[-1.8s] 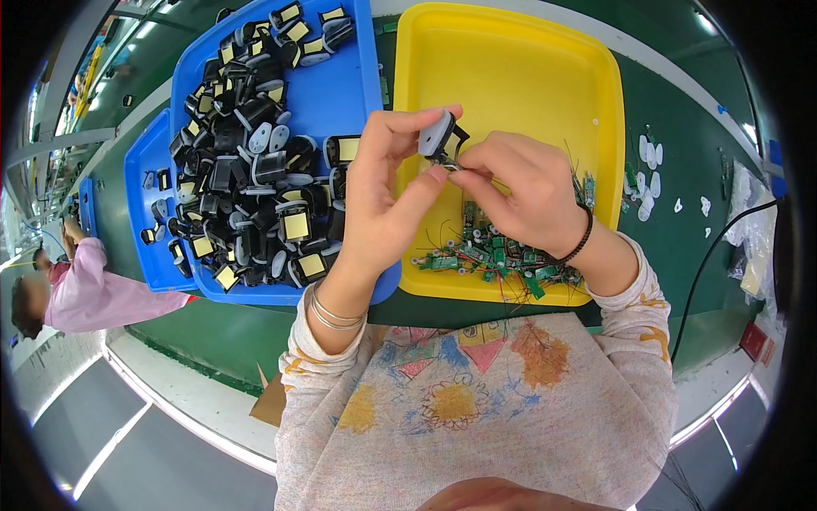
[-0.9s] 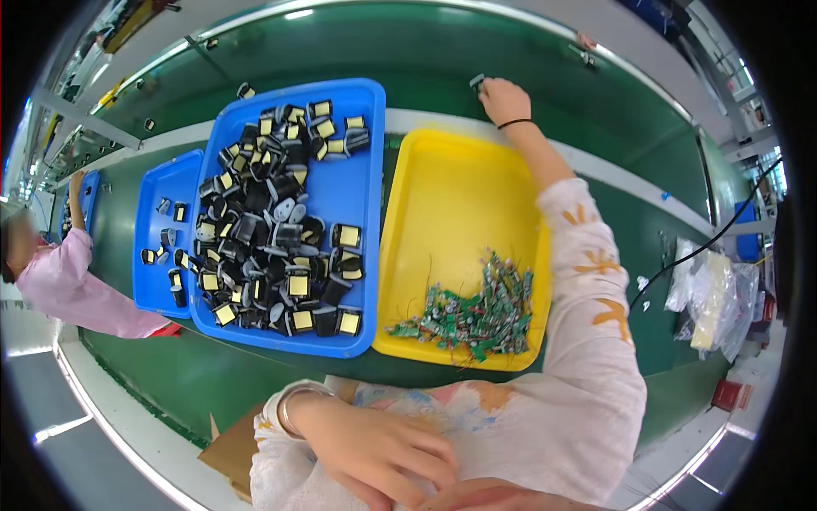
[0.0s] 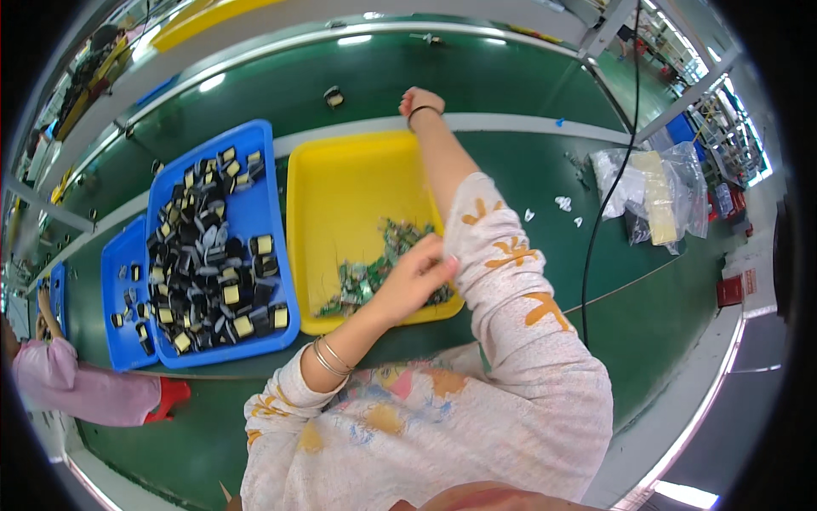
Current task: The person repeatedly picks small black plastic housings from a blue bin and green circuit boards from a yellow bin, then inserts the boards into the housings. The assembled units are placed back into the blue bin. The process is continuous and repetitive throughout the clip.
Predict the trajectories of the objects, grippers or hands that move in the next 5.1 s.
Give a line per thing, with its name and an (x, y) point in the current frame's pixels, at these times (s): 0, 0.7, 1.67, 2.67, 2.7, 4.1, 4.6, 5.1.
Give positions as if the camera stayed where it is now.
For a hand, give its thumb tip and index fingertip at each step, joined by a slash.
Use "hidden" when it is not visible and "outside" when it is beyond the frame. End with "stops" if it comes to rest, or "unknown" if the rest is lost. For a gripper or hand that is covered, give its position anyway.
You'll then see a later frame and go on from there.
black plastic housing with grey cap: hidden hidden (209, 236) (280, 205) (281, 205) (287, 198) (284, 198) (281, 205)
left hand: (455, 259)/(463, 261) (387, 290)/(375, 247) (205, 229)/(207, 220) (252, 202)/(279, 201) (254, 202)/(280, 202) (301, 228)/(298, 212) (305, 230)/(297, 215) (292, 220)/(282, 203)
right hand: (408, 89)/(407, 93) (429, 6)/(427, 9) (420, 319)/(420, 307) (405, 221)/(410, 213) (402, 221)/(408, 213) (314, 226)/(314, 219) stops

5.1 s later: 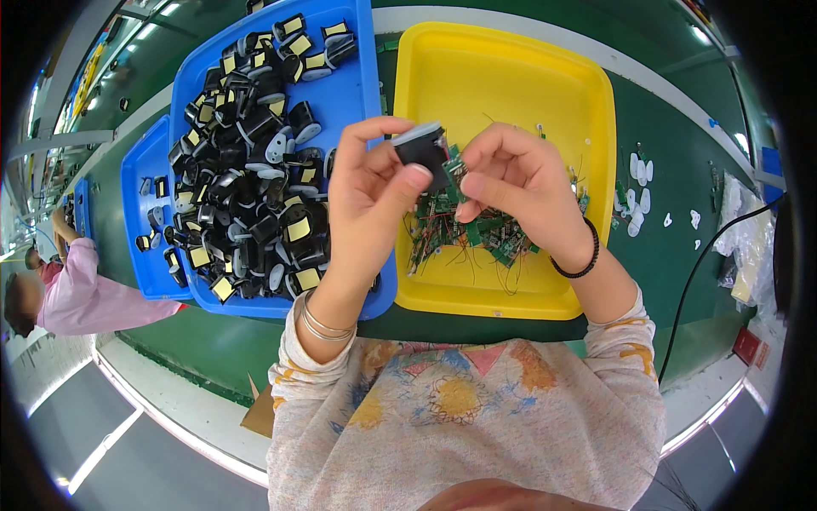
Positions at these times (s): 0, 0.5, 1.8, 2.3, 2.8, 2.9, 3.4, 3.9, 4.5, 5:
black plastic housing with grey cap: (423, 151) (432, 153) (433, 143) outside outside stops
black plastic housing with grey cap: hidden hidden hidden hidden (302, 121) (297, 117) (354, 122) (380, 132) (453, 150) (439, 143)
green circuit board with wires: (454, 171) (461, 159) (452, 168) outside hidden hidden hidden hidden hidden hidden
green circuit board with wires: hidden hidden hidden hidden hidden hidden hidden (460, 182) (467, 172) (464, 161)
left hand: (426, 164)/(403, 124) (443, 176)/(413, 125) (430, 175)/(422, 125) (322, 137)/(320, 110) (318, 121)/(294, 119) (305, 111)/(282, 116) (344, 115)/(350, 115) (342, 124)/(375, 122) (436, 165)/(445, 154) (442, 178)/(434, 152)
right hand: (467, 184)/(463, 170) (474, 168)/(472, 161) (459, 183)/(467, 174) outside (464, 78)/(470, 70) (470, 133)/(481, 122) (459, 183)/(478, 165) (466, 184)/(460, 168) (482, 168)/(453, 165) (482, 169)/(469, 147)

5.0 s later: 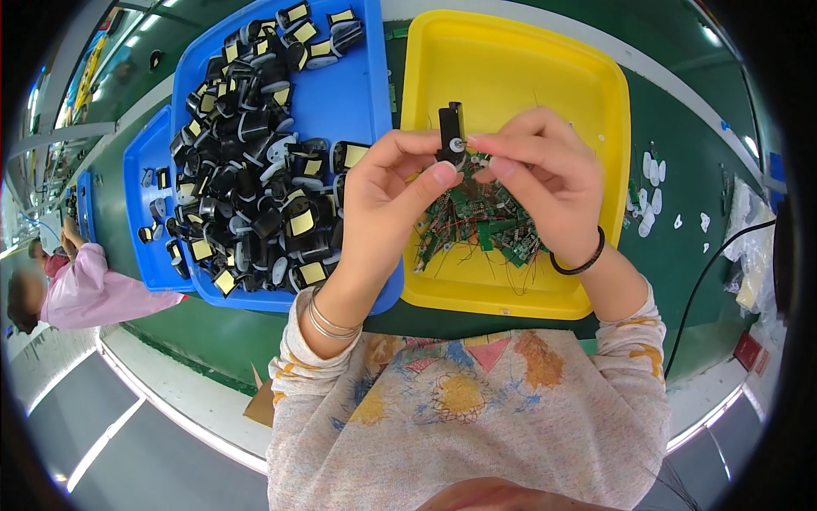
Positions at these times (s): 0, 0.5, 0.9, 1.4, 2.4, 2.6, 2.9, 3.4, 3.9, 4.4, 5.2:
black plastic housing with grey cap: (451, 135) (444, 136) (449, 145) (450, 150) (440, 151) (444, 153) (451, 149) (446, 156) (430, 170) (430, 172) hidden
green circuit board with wires: (477, 156) (473, 160) (466, 181) (477, 170) (469, 165) (470, 168) (465, 173) (464, 183) (445, 197) hidden hidden
left hand: (453, 173)/(445, 145) (440, 174)/(436, 147) (440, 174)/(440, 147) (460, 184)/(445, 149) (457, 176)/(436, 122) (458, 179)/(438, 124) (458, 188)/(455, 117) (451, 192)/(450, 127) (475, 211)/(454, 130) (476, 215)/(455, 133) (276, 124)/(255, 118)
right hand: (496, 165)/(483, 142) (495, 170)/(492, 164) (484, 186)/(481, 180) (476, 177)/(478, 158) (484, 174)/(480, 160) (480, 178)/(475, 169) (474, 191)/(483, 183) (475, 196)/(479, 190) (469, 203)/(470, 197) (467, 204)/(468, 193) (489, 66)/(489, 54)

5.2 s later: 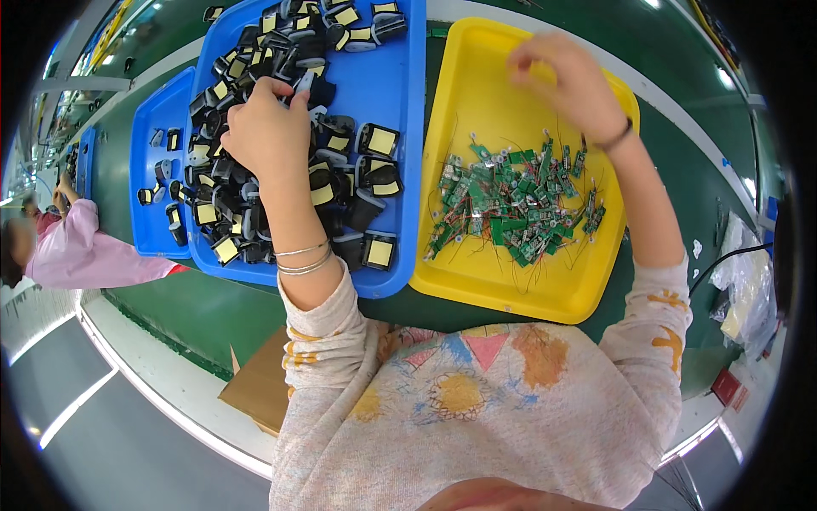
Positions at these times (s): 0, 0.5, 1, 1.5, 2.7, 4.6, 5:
black plastic housing with grey cap: (310, 87) (305, 91) (493, 132) (461, 132) (495, 136) (466, 164) (476, 155)
green circuit board with wires: hidden (496, 181) (514, 147) (555, 134) (518, 167) (491, 186) (507, 169)
left hand: (302, 99)/(282, 90) (321, 98)/(293, 75) (491, 163)/(488, 130) (473, 149)/(453, 130) (494, 178)/(486, 142) (491, 197)/(457, 175) (472, 162)/(461, 110)
right hand: (519, 76)/(520, 65) (492, 191)/(511, 179) (539, 132)/(522, 112) (536, 148)/(539, 115) (523, 177)/(536, 172) (505, 189)/(509, 177) (514, 185)/(514, 174)

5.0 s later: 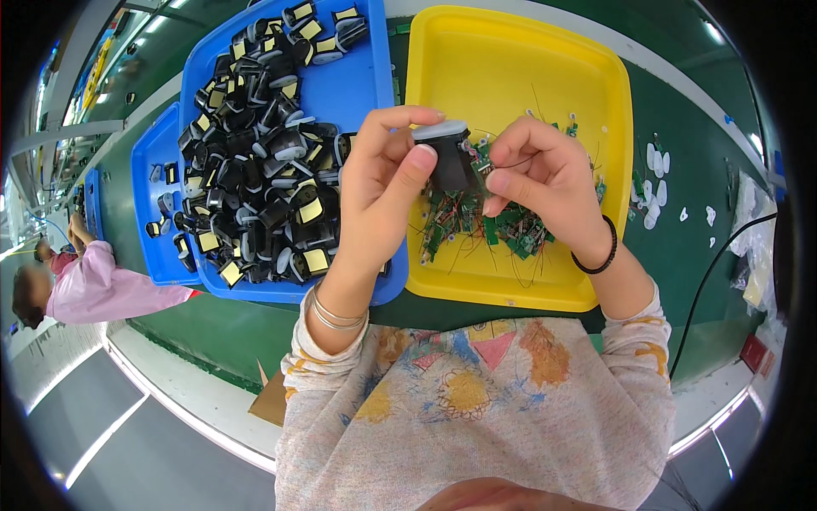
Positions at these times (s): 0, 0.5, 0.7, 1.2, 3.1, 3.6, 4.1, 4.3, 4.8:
black plastic housing with grey cap: (446, 152) (462, 151) (460, 149) (460, 143) hidden hidden hidden hidden hidden
black plastic housing with grey cap: hidden hidden hidden hidden (401, 105) (466, 142) (455, 135) (452, 136) (445, 133)
green circuit board with wires: hidden hidden hidden hidden (504, 133) (501, 162) (503, 160) (502, 171) (493, 172)
left hand: (442, 159)/(423, 107) (480, 186)/(449, 126) (477, 186)/(446, 124) (464, 184)/(456, 126) (407, 129)/(370, 98) (460, 174)/(456, 143) (466, 186)/(446, 150) (465, 185)/(444, 150) (458, 178)/(437, 147)
right hand: (490, 177)/(491, 164) (497, 170)/(496, 158) (495, 171)/(489, 162) (483, 186)/(499, 181) (501, 145)/(503, 130) (520, 144)/(484, 154) (494, 169)/(494, 145) (492, 170)/(496, 158) (479, 179)/(483, 165)

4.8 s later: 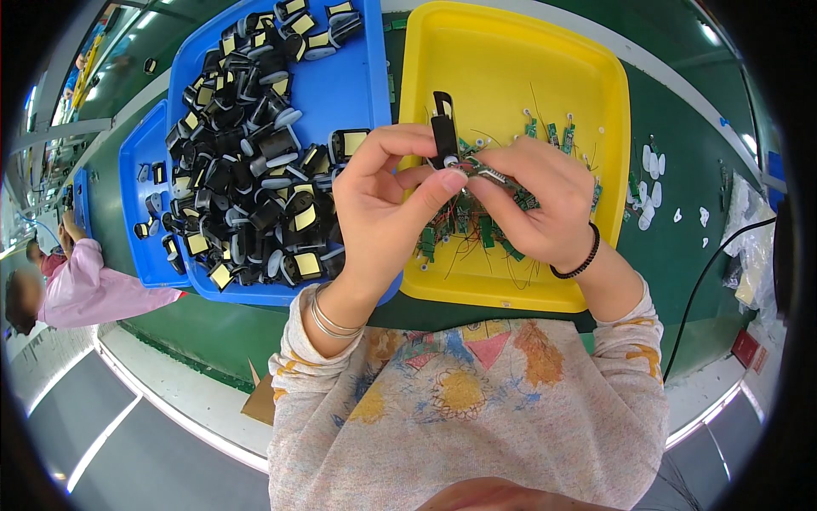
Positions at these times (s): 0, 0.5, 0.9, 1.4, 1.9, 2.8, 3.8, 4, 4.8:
black plastic housing with grey cap: (444, 133) (453, 143) (455, 157) (455, 149) (448, 143) (454, 150) (458, 149) (456, 153) (439, 169)
green circuit board with wires: (493, 174) (494, 191) (485, 196) (473, 176) (488, 160) (482, 157) (470, 176) (466, 180) hidden
left hand: (457, 180)/(436, 148) (459, 186)/(443, 154) (455, 193)/(447, 162) (453, 183)/(439, 161) (446, 167)/(427, 117) (456, 169)/(446, 120) (459, 187)/(461, 125) (453, 188)/(460, 128) (480, 209)/(469, 133)
right hand: (479, 181)/(484, 167) (480, 190)/(482, 177) (478, 203)/(479, 184) (477, 178)/(475, 167) (491, 172)/(495, 156) (488, 168)/(489, 151) (477, 190)/(490, 184) (476, 189)/(489, 184) (472, 203)/(474, 193)

